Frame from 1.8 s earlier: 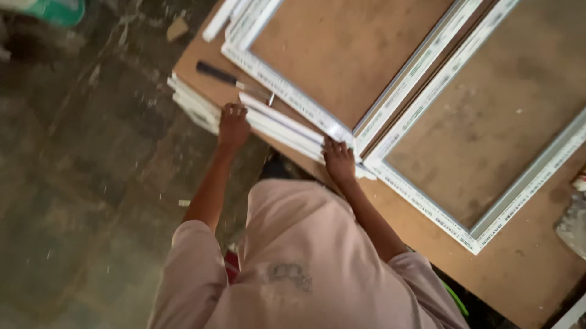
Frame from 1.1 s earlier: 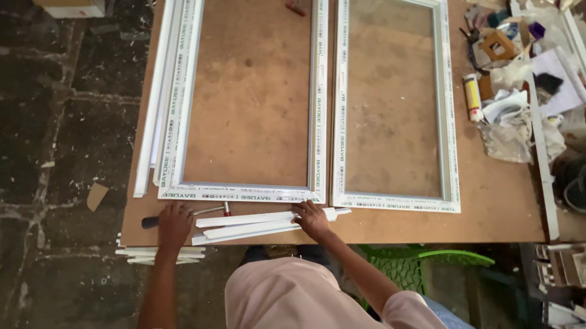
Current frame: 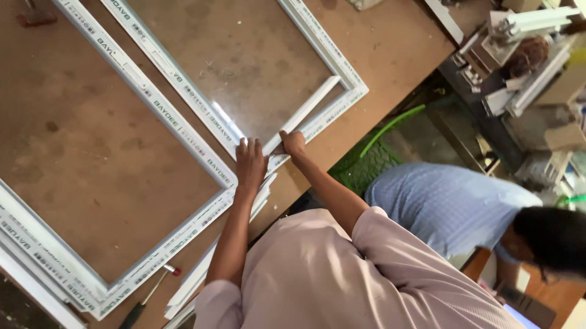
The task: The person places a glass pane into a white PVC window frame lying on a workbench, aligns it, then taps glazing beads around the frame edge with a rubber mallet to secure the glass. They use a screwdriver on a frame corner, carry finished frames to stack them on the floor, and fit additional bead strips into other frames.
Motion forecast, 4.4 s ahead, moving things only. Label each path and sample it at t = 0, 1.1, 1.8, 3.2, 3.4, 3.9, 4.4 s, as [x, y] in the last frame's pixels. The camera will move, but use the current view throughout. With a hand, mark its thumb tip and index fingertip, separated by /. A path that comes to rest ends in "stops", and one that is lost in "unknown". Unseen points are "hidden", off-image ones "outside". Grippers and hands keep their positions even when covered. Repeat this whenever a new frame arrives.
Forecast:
red-headed mallet: [33, 11] [33, 11] [33, 11] [243, 129] [325, 123] [380, 106] [370, 89]
white glazing bead strip: [300, 115] [290, 122] [310, 111] [311, 107] [304, 128] stops
left hand: [270, 154]/[260, 137] [272, 143]/[271, 125] [301, 143]/[279, 129] [282, 133]/[274, 115] [296, 144]/[283, 127] [321, 136]/[303, 123] [322, 133]/[306, 115]
right hand: [276, 125]/[276, 141] outside [231, 93]/[224, 88] [256, 127]/[259, 127] [334, 129]/[330, 131] [388, 121]/[382, 120] [381, 100]/[382, 91]

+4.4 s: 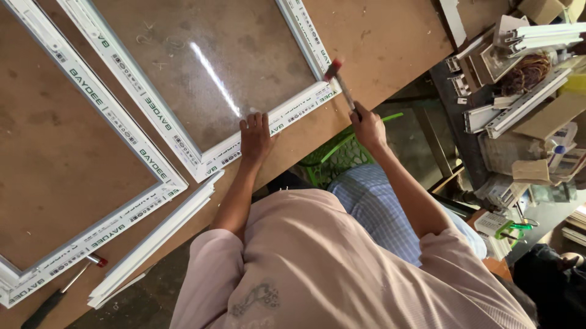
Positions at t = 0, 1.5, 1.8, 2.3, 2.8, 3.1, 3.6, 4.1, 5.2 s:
red-headed mallet: [344, 90] [338, 77] [338, 44] [336, 61] [324, 91] [322, 80] [294, 99] [277, 122] [202, 144]
left hand: [281, 132]/[265, 110] [304, 116]/[294, 98] [303, 115]/[295, 100] [299, 113]/[295, 101] [294, 108]/[289, 96] [254, 150]/[232, 126] [238, 160]/[217, 142] [240, 157]/[218, 141] [222, 163]/[176, 155]
right hand: [350, 109]/[355, 97] [352, 96]/[352, 88] [358, 79]/[358, 64] [353, 89]/[351, 73] [341, 113]/[339, 97] [347, 116]/[346, 107] [321, 128]/[317, 114] [299, 139]/[293, 126] [254, 164]/[248, 151]

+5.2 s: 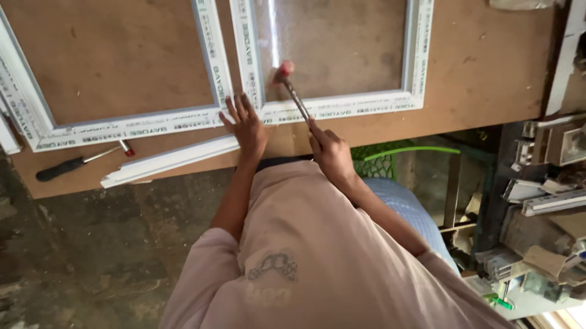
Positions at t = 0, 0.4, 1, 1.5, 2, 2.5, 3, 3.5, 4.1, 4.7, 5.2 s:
red-headed mallet: [295, 95] [304, 127] [345, 58] [260, 127] [259, 142] [248, 133] [212, 179] [144, 238] [180, 217] [252, 170] [261, 154]
white glazing bead strip: hidden hidden [190, 149] [183, 151] [179, 141] [187, 185] [162, 269] [99, 282] [140, 247] [147, 214] [101, 192]
left hand: [275, 119]/[240, 91] [266, 124]/[242, 102] [205, 150]/[193, 136] [189, 140]/[186, 139] [178, 141]/[178, 138] [186, 187]/[179, 180] [176, 265]/[179, 266] [106, 275]/[109, 268] [148, 246]/[142, 235] [156, 215]/[156, 208] [110, 192]/[113, 190]
right hand: [313, 136]/[313, 120] [323, 158]/[326, 143] [344, 120]/[348, 101] [263, 170]/[265, 163] [250, 188]/[261, 171] [247, 189]/[251, 170] [207, 205]/[223, 212] [154, 257]/[177, 254] [181, 240]/[196, 251] [239, 189]/[246, 203] [245, 173]/[247, 188]

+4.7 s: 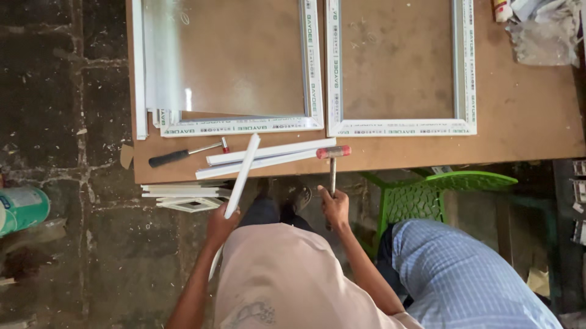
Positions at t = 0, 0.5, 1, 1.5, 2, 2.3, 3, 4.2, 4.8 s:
red-headed mallet: [333, 169] [329, 146] [320, 126] [299, 112] [305, 121] [305, 124] [300, 122] [281, 127] [263, 142]
white glazing bead strip: [232, 207] [199, 182] [181, 177] [175, 175] [158, 173] [173, 178] [160, 160] [162, 137] [158, 127]
left hand: [240, 208]/[238, 204] [206, 183]/[207, 182] [191, 179]/[191, 177] [189, 178]/[188, 176] [175, 178]/[174, 174] [183, 184]/[184, 180] [173, 166]/[173, 160] [174, 134]/[174, 130] [169, 117]/[171, 118]
right hand: [320, 186]/[325, 201] [324, 175]/[324, 189] [321, 165]/[319, 177] [305, 155]/[305, 170] [309, 164]/[308, 178] [308, 166]/[306, 180] [308, 162]/[307, 176] [300, 165]/[301, 176] [285, 177]/[295, 189]

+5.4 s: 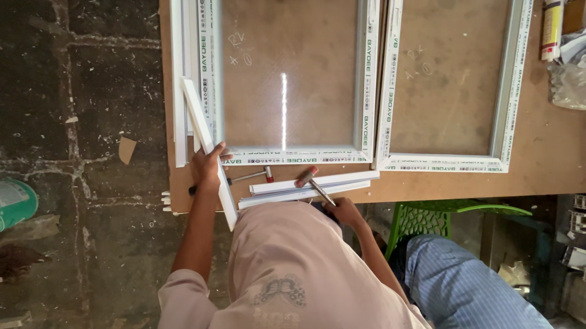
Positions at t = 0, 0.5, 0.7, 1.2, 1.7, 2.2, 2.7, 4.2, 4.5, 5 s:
white glazing bead strip: [210, 154] [209, 154] [207, 152] [202, 150] [189, 155] [178, 179] [188, 169] [227, 165] [229, 167] [232, 167]
clear glass pane: [288, 64] [302, 76] [298, 70] [298, 61] [291, 68] [276, 80] [288, 104] [311, 80] [308, 81] [306, 101]
left hand: [225, 138]/[222, 140] [223, 136]/[220, 139] [222, 136]/[220, 139] [218, 139]/[206, 135] [207, 144]/[202, 145] [194, 163]/[185, 166] [207, 162]/[197, 160] [247, 156]/[242, 161] [248, 157]/[244, 160] [250, 160]/[244, 159]
right hand: [319, 200]/[323, 204] [331, 171]/[334, 175] [347, 144]/[337, 148] [345, 135]/[331, 141] [329, 143]/[323, 138] [311, 162]/[304, 158] [321, 157]/[313, 156] [351, 141]/[343, 142] [348, 140]/[343, 152] [337, 166]/[341, 166]

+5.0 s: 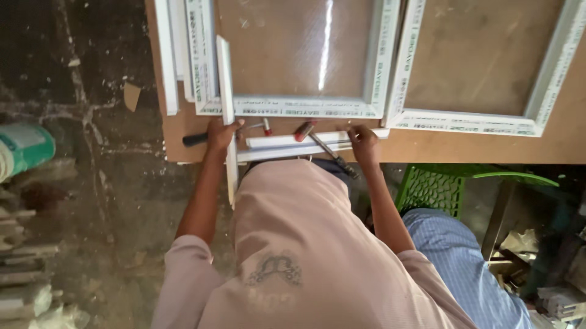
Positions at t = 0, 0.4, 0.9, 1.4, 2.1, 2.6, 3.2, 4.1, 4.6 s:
red-headed mallet: [321, 144] [303, 139] [288, 139] [299, 141] stops
white glazing bead strip: [229, 121] [227, 119] [226, 121] [198, 141] [214, 124] [203, 130] [313, 107] [309, 116] [313, 128]
clear glass pane: [300, 44] [306, 60] stops
left hand: [248, 113]/[242, 112] [246, 113]/[241, 117] [244, 117]/[239, 120] [214, 130]/[213, 129] [228, 117]/[217, 119] [215, 125]/[202, 113] [310, 113]/[316, 96] [252, 128]/[256, 111] [255, 135]/[257, 113]
right hand: [344, 124]/[348, 123] [303, 143]/[306, 137] [289, 141]/[284, 128] unknown

